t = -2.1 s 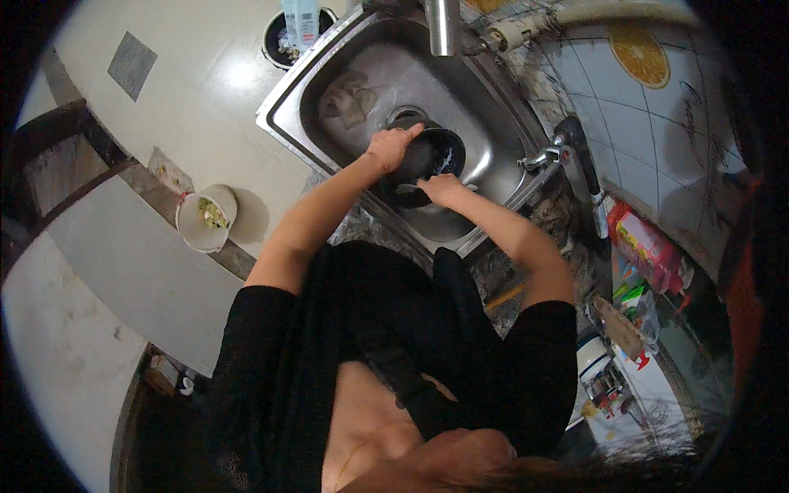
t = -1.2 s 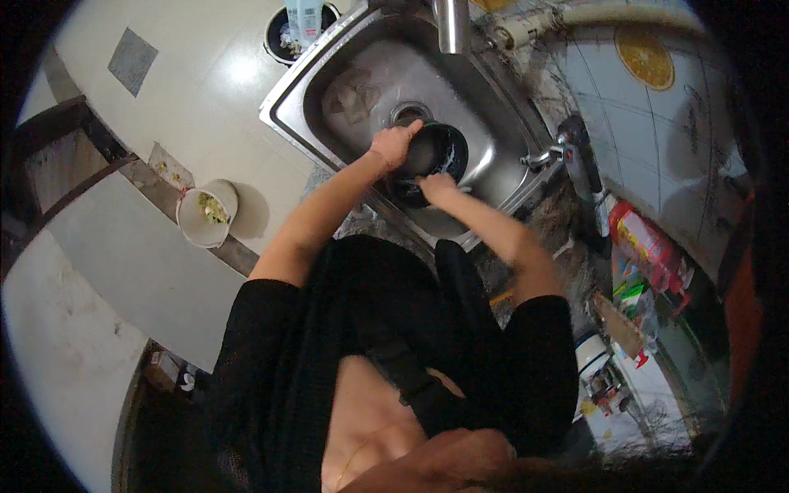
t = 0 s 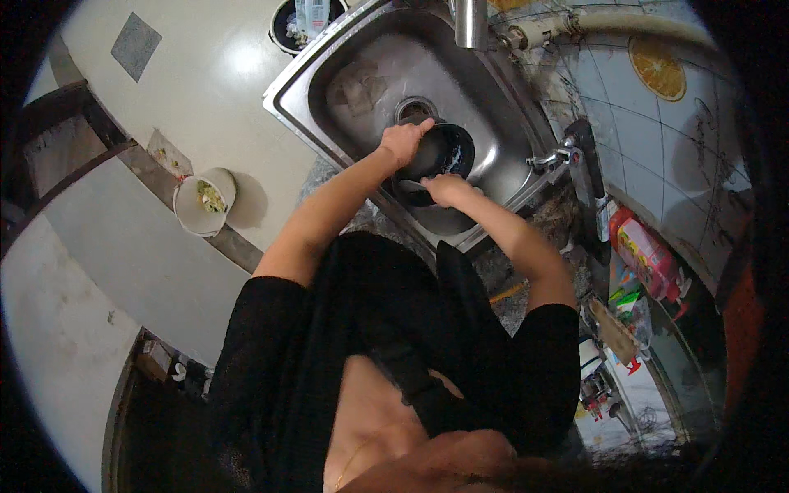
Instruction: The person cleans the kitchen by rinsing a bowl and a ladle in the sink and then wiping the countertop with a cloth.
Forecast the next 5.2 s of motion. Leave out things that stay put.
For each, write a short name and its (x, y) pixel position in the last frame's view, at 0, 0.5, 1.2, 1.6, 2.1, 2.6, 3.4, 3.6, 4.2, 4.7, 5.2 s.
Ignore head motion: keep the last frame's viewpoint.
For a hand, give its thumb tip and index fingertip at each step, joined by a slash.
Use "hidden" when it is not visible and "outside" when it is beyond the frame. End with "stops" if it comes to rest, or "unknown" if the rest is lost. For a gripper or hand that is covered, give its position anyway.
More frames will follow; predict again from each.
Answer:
white rice paddle: (423, 186) (452, 189) (467, 172) (444, 171) (435, 162) (423, 184) (429, 176) (420, 175) (427, 181) stops
left hand: (411, 146)/(429, 125) (431, 150)/(449, 132) (442, 148)/(456, 137) (433, 135)/(441, 111) (408, 150)/(417, 129) (405, 153)/(435, 130) (409, 153)/(439, 131) (408, 152)/(438, 129) (418, 157)/(446, 136) (422, 156)/(452, 139) (424, 153)/(451, 135)
right hand: (433, 192)/(429, 188) (449, 194)/(449, 192) (470, 181)/(467, 173) (455, 188)/(451, 174) (453, 181)/(450, 166) (428, 192)/(422, 180) (427, 182)/(424, 173) (424, 185)/(417, 175) (428, 192)/(421, 178) (447, 180)/(446, 179) (440, 190)/(427, 174)

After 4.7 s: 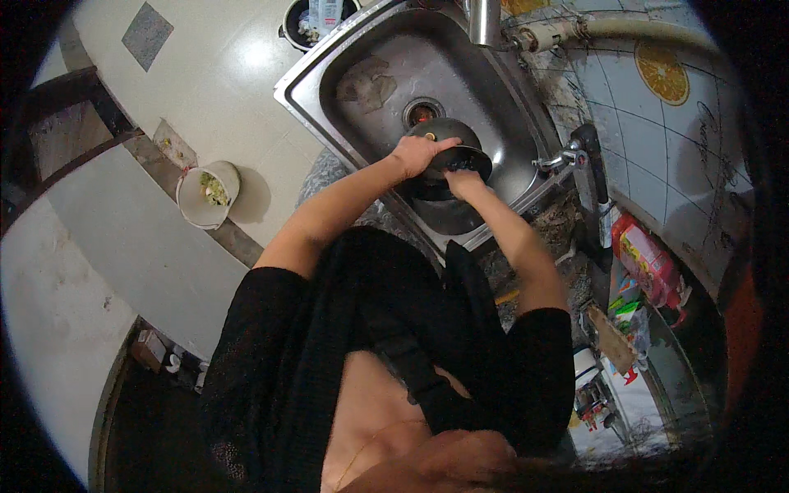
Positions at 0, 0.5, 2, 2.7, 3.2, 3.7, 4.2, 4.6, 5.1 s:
black rice cooker pot: (446, 158) (447, 158) (446, 160) (447, 161) (440, 138) (393, 128) (218, 236) (216, 266) (193, 260)
white rice paddle: (434, 180) (436, 178) (445, 188) (457, 180) (513, 164) (431, 188) (271, 263) (230, 262) (188, 225)
left hand: (428, 155)/(459, 140) (430, 153)/(458, 136) (435, 159)/(461, 140) (443, 158)/(472, 150) (408, 135)/(413, 106) (347, 153)/(340, 112) (224, 257)/(205, 235) (221, 285)/(214, 275) (179, 259)/(177, 264)
right hand: (452, 181)/(451, 181) (445, 191)/(432, 175) (448, 197)/(445, 189) (471, 196)/(465, 181) (498, 176)/(495, 177) (443, 191)/(434, 170) (274, 244)/(257, 246) (233, 255)/(228, 254) (193, 241)/(200, 237)

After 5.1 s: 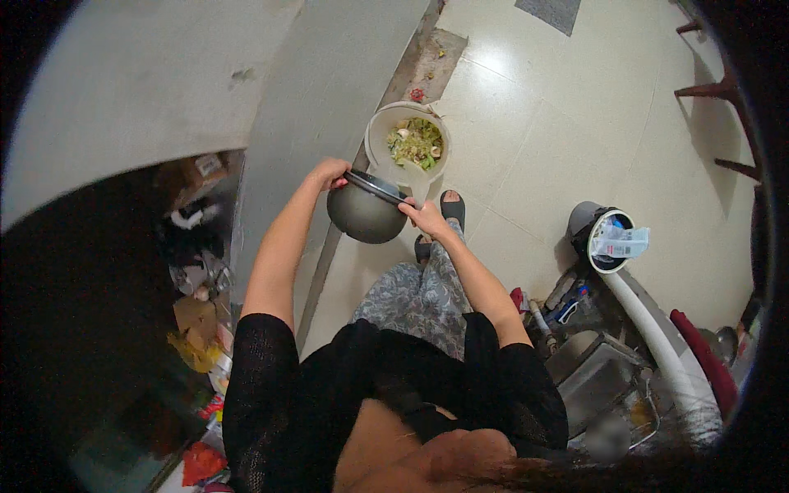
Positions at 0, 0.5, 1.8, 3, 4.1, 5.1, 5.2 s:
black rice cooker pot: (369, 207) (353, 176) (563, 416) (573, 378) (574, 354) (569, 368) (571, 367)
white rice paddle: (417, 187) (414, 169) (533, 439) (558, 387) (569, 356) (557, 360) (559, 354)
left hand: (349, 170)/(343, 172) (350, 129)/(345, 133) (553, 399)/(586, 378) (574, 333)/(574, 329) (637, 371)/(640, 365) (566, 350)/(581, 339) (569, 348)/(584, 337)
right hand: (401, 206)/(404, 209) (392, 177)/(390, 186) (534, 436)/(538, 430) (548, 396)/(551, 389) (554, 376)/(559, 378) (556, 362)/(564, 357) (561, 361)/(566, 357)

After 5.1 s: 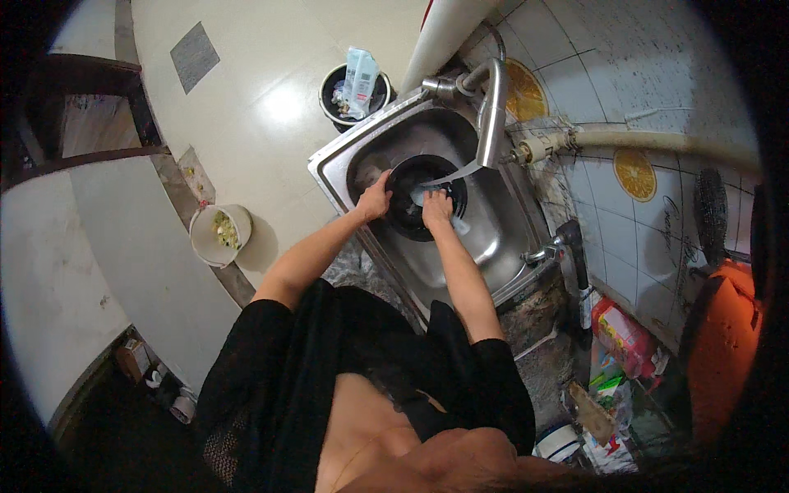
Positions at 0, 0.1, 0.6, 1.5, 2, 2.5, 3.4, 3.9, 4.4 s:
white rice paddle: (430, 203) (423, 199) (432, 222) (434, 197) (446, 212) outside hidden hidden hidden
orange utensil holder: (724, 345) (724, 345) (724, 345) (724, 345) (724, 345) (724, 345) (724, 345) (724, 345) (737, 324)
left hand: (389, 195)/(389, 171) (387, 191)/(385, 168) (452, 179)/(444, 171) (439, 186)/(433, 177) (433, 178)/(437, 184) (400, 184)/(406, 179) (418, 209)/(414, 198) unknown
right hand: (426, 206)/(431, 193) (430, 200)/(434, 190) (424, 202)/(421, 195) (435, 223)/(441, 197) (448, 234)/(458, 223) outside/(623, 491) unknown

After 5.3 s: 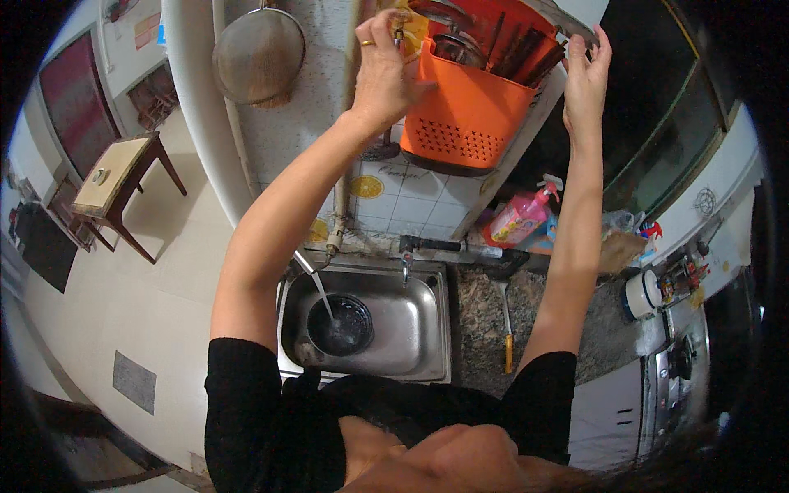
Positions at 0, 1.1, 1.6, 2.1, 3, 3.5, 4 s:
white dishcloth: (308, 352) (308, 352) (308, 352) (308, 352) (308, 352) (306, 361) (358, 348)
translucent gray utensil holder lid: (542, 15) (508, 26) (507, 39) (504, 48) hidden hidden hidden
left hand: (424, 59)/outside (427, 48)/outside (423, 68)/(442, 1) (422, 70)/(457, 15) (321, 366)/(313, 353) (326, 357)/(317, 355) (304, 334)/(306, 333)
right hand: (577, 37)/(593, 27) (553, 74)/(572, 55) (548, 96)/(577, 74) (530, 104)/(570, 78) (339, 342)/(335, 329) (344, 338)/(342, 339) (346, 342)/(347, 341)

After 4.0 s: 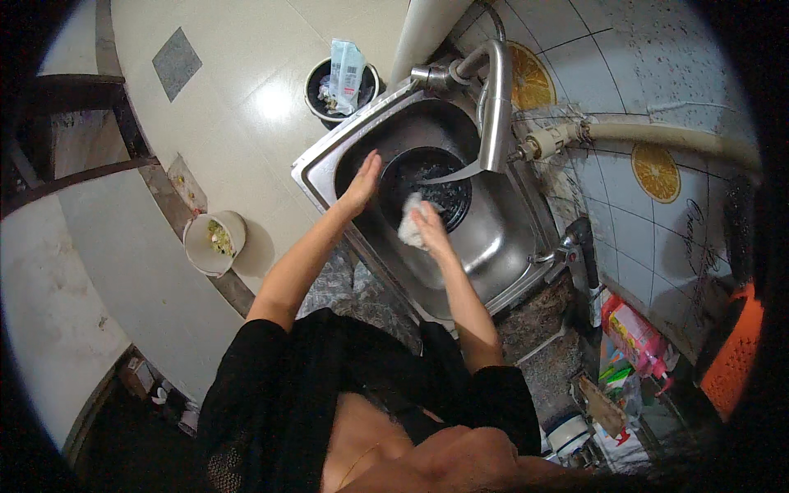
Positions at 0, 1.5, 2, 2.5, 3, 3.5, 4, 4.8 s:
black rice cooker pot: (425, 190) (427, 197) (430, 199) (436, 215) (466, 263) (435, 212) (409, 200) (416, 208)
white dishcloth: (414, 223) (405, 228) (487, 242) (460, 254) (474, 255) (453, 253) (442, 214) (385, 219)
left hand: (379, 161)/(382, 157) (389, 184)/(398, 162) (391, 196)/(393, 158) (406, 223)/(396, 189) (438, 272)/(434, 281) (402, 221)/(402, 194) (375, 190)/(375, 163) (377, 185)/(387, 163)
right hand: (411, 208)/(412, 203) (411, 229)/(411, 221) (487, 221)/(490, 230) (465, 225)/(475, 217) (474, 204)/(485, 218) (468, 217)/(474, 227) (445, 210)/(454, 194) (380, 211)/(381, 204)

